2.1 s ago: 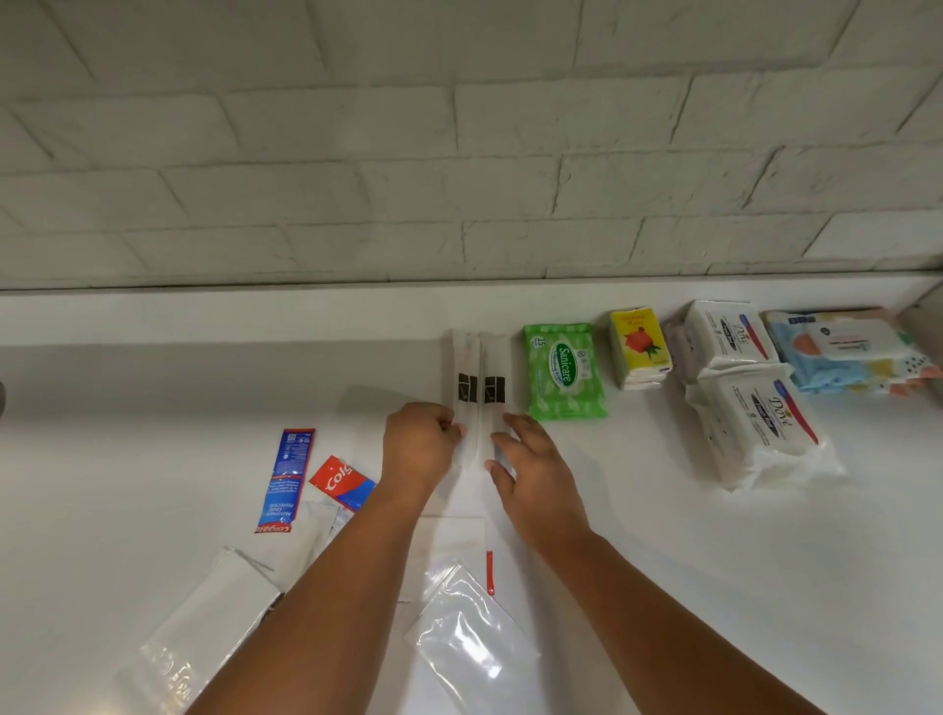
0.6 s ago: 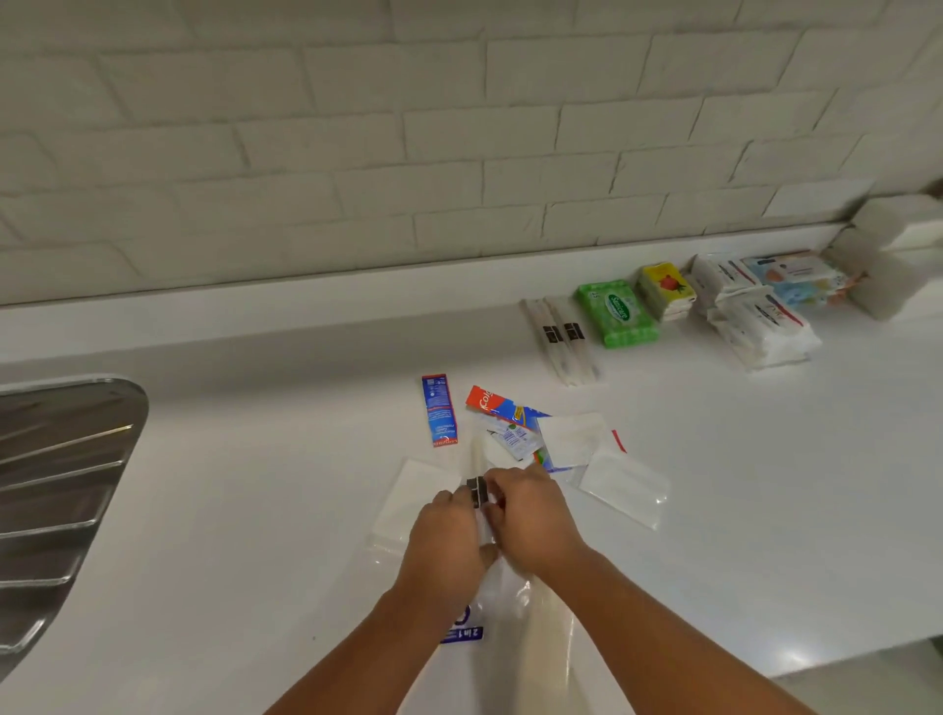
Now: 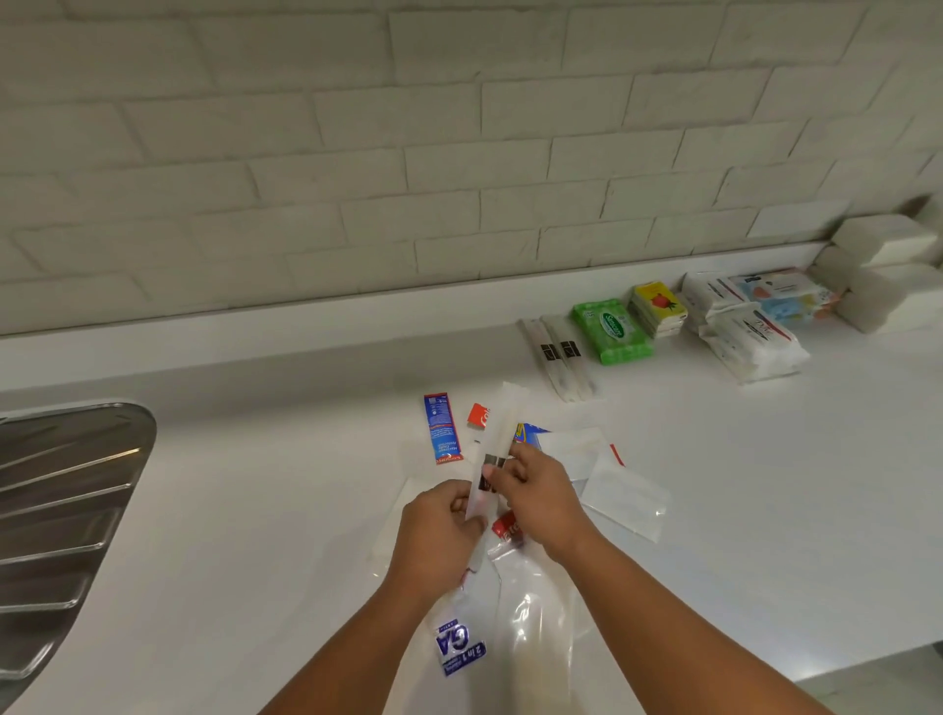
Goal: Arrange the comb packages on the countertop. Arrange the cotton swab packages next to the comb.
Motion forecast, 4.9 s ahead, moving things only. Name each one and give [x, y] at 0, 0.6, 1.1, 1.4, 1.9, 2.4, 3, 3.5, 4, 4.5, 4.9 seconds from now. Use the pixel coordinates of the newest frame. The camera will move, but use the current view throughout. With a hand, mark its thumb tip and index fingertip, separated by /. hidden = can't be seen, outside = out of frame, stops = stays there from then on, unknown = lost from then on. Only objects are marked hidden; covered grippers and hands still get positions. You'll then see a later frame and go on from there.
clear comb package with black label: [491, 472] [540, 415] [528, 373] [511, 363] [521, 364] [519, 368] [520, 355] stops
white cotton swab zip bag: [575, 450] [575, 450] [575, 450] [575, 450] [575, 450] [575, 450] [575, 450] [575, 450] [555, 487] [564, 469] [541, 401]
left hand: [484, 509]/[482, 490] [485, 430]/[490, 430] [549, 363]/[545, 370] [547, 362]/[548, 376] [546, 365]/[535, 372] [543, 366]/[526, 368] [537, 388]/[530, 385] [534, 437]/[531, 424] [556, 485]/[537, 465] [554, 470]/[556, 459] [534, 374]/[519, 358]
right hand: [489, 468]/[483, 454] [607, 360]/[601, 361] [576, 391]/[570, 398] [575, 377]/[569, 370] [569, 398]/[565, 376] [568, 397]/[563, 374] [589, 396]/[592, 378] [581, 475]/[575, 444] [566, 496]/[556, 447] [575, 461]/[568, 455] [565, 407]/[569, 414]

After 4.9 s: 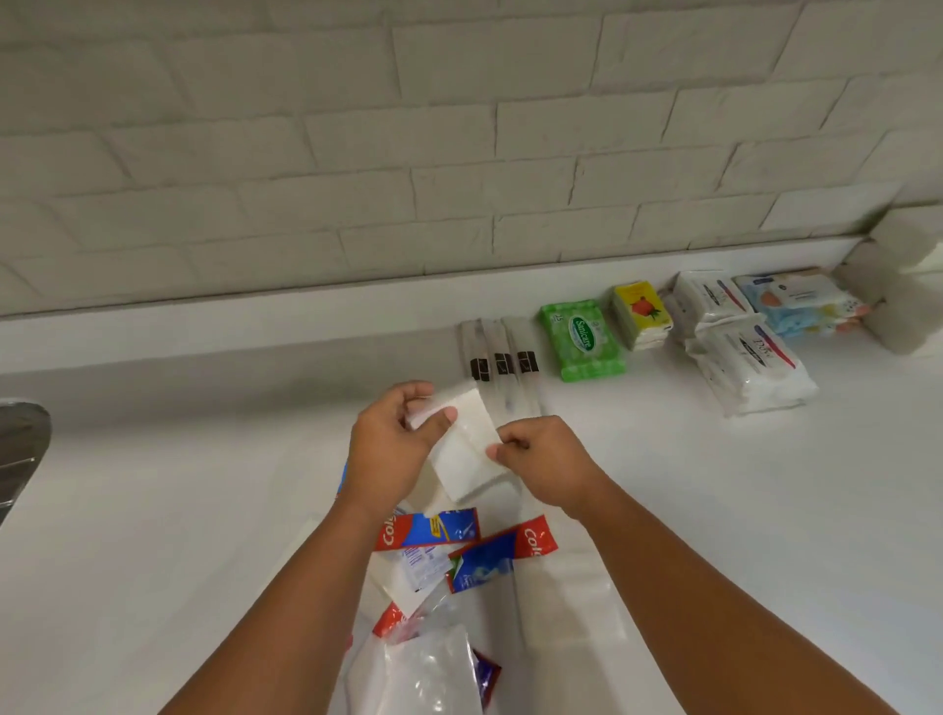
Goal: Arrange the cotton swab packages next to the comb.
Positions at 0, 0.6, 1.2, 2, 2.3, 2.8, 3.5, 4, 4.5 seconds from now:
white cotton swab zip bag: [461, 441] [429, 363] [426, 352] [425, 355] [425, 355] [425, 355] [425, 355] [425, 355] hidden
white cotton swab zip bag: [572, 601] [572, 601] [572, 601] [572, 601] [572, 601] [560, 611] [565, 530] [496, 419] [420, 353]
left hand: [450, 411]/[435, 388] [416, 367]/[415, 361] [413, 354]/[400, 356] [430, 387]/[424, 389] [501, 486]/[496, 473] [549, 610]/[523, 547] [545, 478]/[556, 484] [473, 451]/[474, 452] [399, 369]/[400, 380]
right hand: [491, 448]/[492, 459] [461, 363]/[457, 351] [443, 385]/[437, 384] [472, 411]/[461, 400] [540, 495]/[533, 476] [561, 655]/[571, 581] [596, 550]/[588, 539] [511, 446]/[496, 450] [456, 363]/[451, 353]

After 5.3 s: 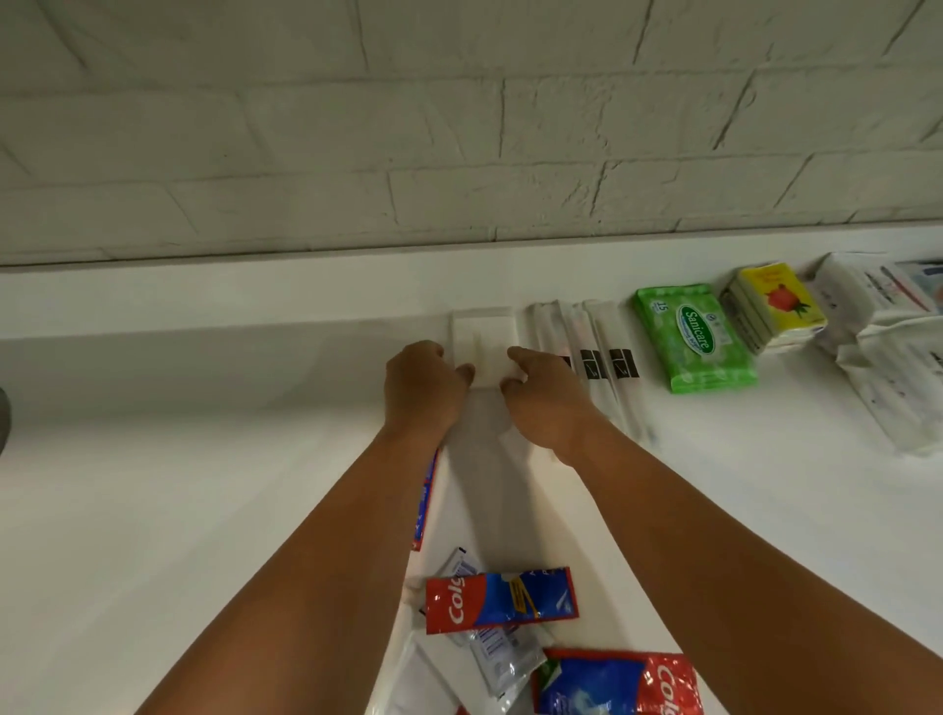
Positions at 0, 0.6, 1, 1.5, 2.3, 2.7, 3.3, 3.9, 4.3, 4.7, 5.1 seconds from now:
white cotton swab zip bag: [338, 673] [338, 673] [338, 673] outside [350, 571] [462, 458] [483, 345] stops
left hand: [468, 363]/[442, 354] [368, 557]/[379, 526] outside/[335, 643] outside/[329, 697] [311, 517]/[335, 549] [417, 485]/[420, 500] [456, 352]/[460, 359] [457, 351]/[448, 364] [414, 370]/[423, 373] [328, 641]/[346, 615] outside/[336, 675]
right hand: [511, 376]/[512, 341] [403, 607]/[399, 556] outside/[349, 655] outside [403, 607]/[389, 599] [503, 464]/[493, 474] [529, 373]/[514, 345] [517, 365]/[517, 328] [463, 400]/[458, 373] [367, 685]/[374, 623] outside/[346, 687]

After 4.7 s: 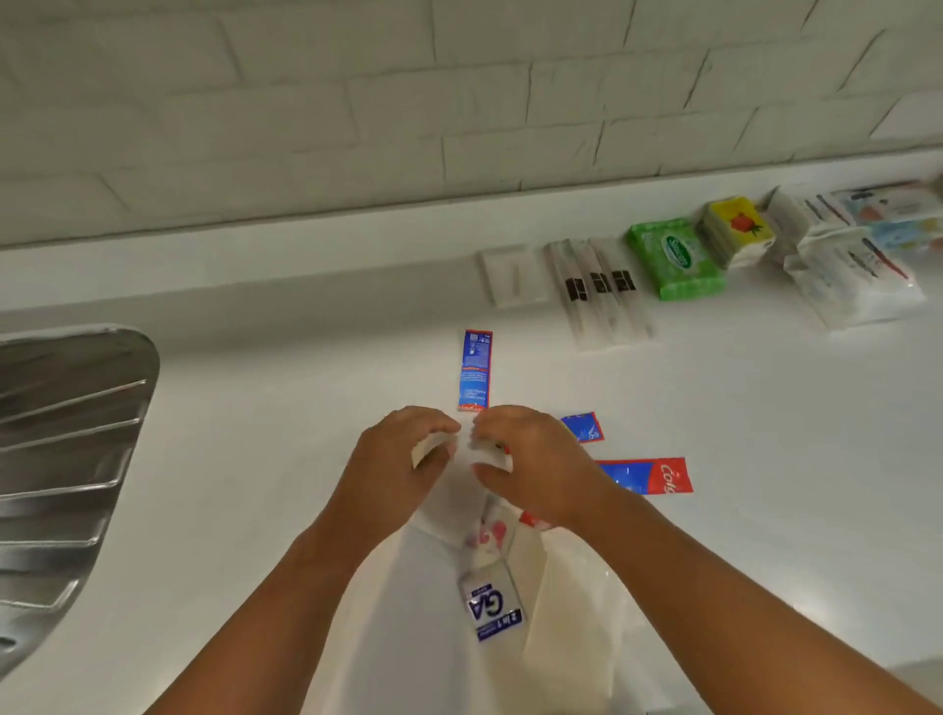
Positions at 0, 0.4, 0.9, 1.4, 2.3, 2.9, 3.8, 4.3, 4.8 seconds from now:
white cotton swab zip bag: [454, 498] [454, 498] [442, 504] [483, 395] [511, 270] stops
white cotton swab zip bag: hidden hidden hidden [432, 510] [432, 510] [432, 510] [432, 510] [417, 521] [434, 459]
left hand: [445, 448]/[456, 430] [437, 537]/[444, 484] [417, 502]/[423, 492] [448, 382]/[443, 361] [493, 274]/[497, 284] [497, 276]/[488, 289] [435, 484]/[442, 465] [424, 546]/[430, 502] [406, 453]/[424, 435]
right hand: [475, 469]/[471, 440] [459, 539]/[453, 487] [461, 506]/[451, 492] [508, 416]/[496, 429] [557, 289]/[549, 266] [545, 285]/[544, 263] [441, 528]/[442, 481] [446, 520]/[446, 497] [453, 469]/[455, 441]

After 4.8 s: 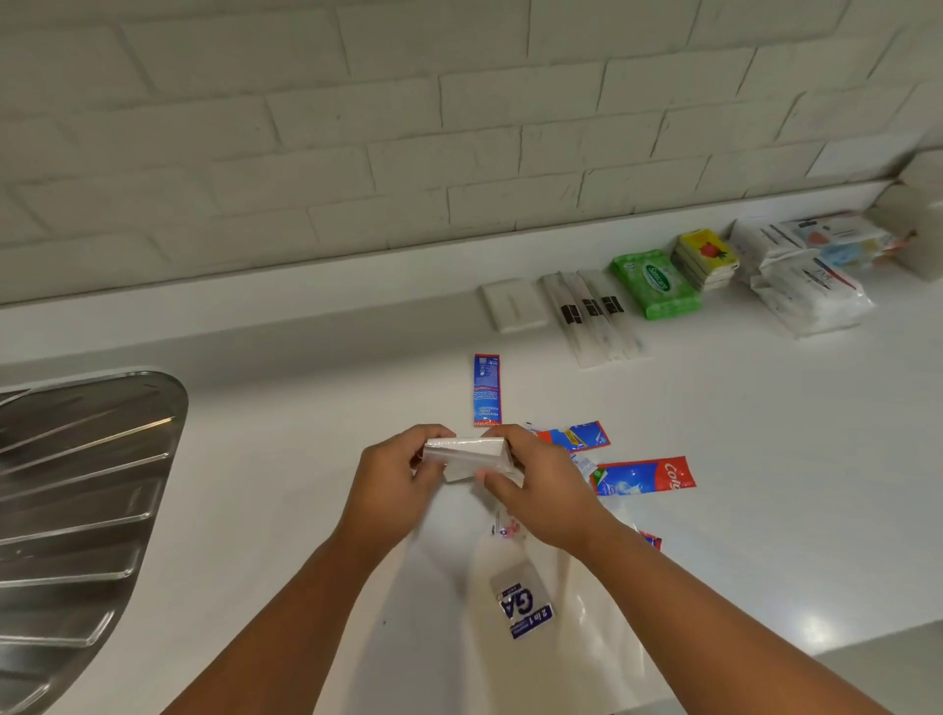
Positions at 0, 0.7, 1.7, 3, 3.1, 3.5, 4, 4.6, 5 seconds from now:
white cotton swab zip bag: [469, 454] [547, 352] [520, 293] [517, 305] [517, 305] [517, 305] [517, 305] [517, 305] hidden
white cotton swab zip bag: [597, 590] [597, 590] [597, 590] [597, 590] [597, 590] [590, 562] [609, 494] [575, 406] [541, 297]
left hand: [437, 458]/[453, 440] [516, 378]/[521, 393] [499, 305]/[494, 313] [588, 519]/[591, 495] [597, 558]/[601, 527] [596, 596]/[600, 550] [587, 468]/[602, 489] [578, 364]/[587, 350] [529, 302]/[530, 300]
right hand: [482, 468]/[481, 444] [563, 363]/[558, 367] [542, 301]/[542, 305] [618, 534]/[611, 506] [622, 575]/[617, 543] [605, 671]/[613, 580] [662, 520]/[651, 533] [610, 375]/[602, 373] [580, 301]/[582, 299]

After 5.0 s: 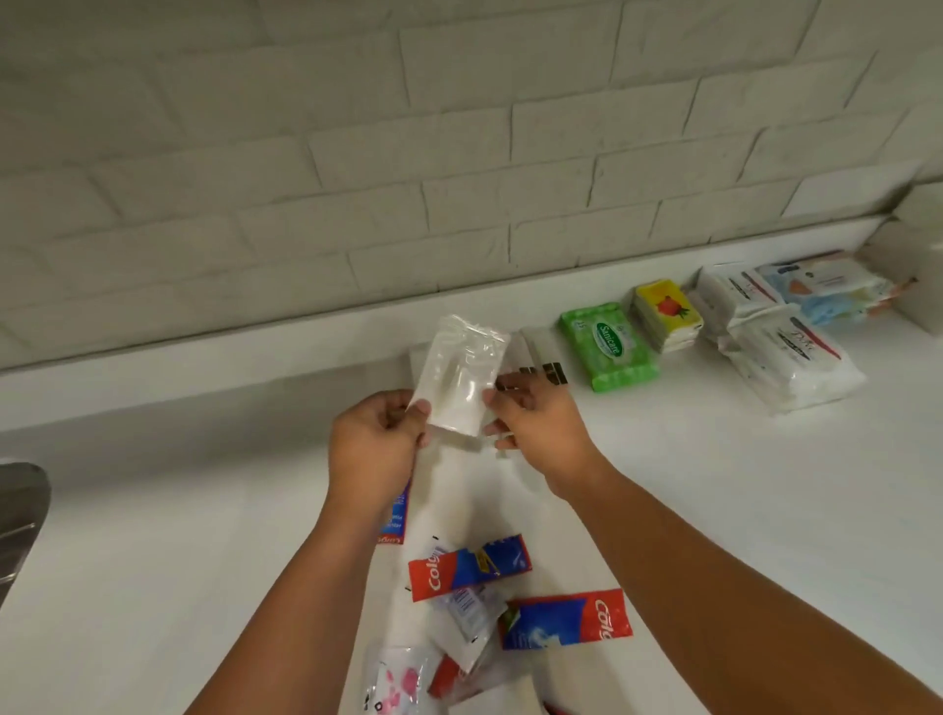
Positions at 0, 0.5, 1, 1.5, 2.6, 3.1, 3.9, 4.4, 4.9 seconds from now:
white cotton swab zip bag: [460, 376] [436, 360] [435, 372] [439, 369] [439, 369] [439, 369] [439, 369] [439, 369] hidden
white cotton swab zip bag: [498, 699] [498, 699] [498, 699] [498, 699] [515, 691] [506, 659] [519, 524] [452, 433] [435, 370]
left hand: [422, 400]/[421, 399] [415, 366]/[418, 377] [423, 384]/[411, 389] [422, 376]/[411, 380] outside/[491, 641] [490, 695]/[480, 706] [472, 557]/[469, 543] [428, 463]/[425, 476] [418, 376]/[423, 382]
right hand: [487, 395]/[498, 385] [475, 366]/[466, 357] [470, 385]/[458, 382] [450, 381]/[458, 360] outside outside [535, 580]/[515, 578] [483, 453]/[483, 451] [471, 382]/[469, 356]

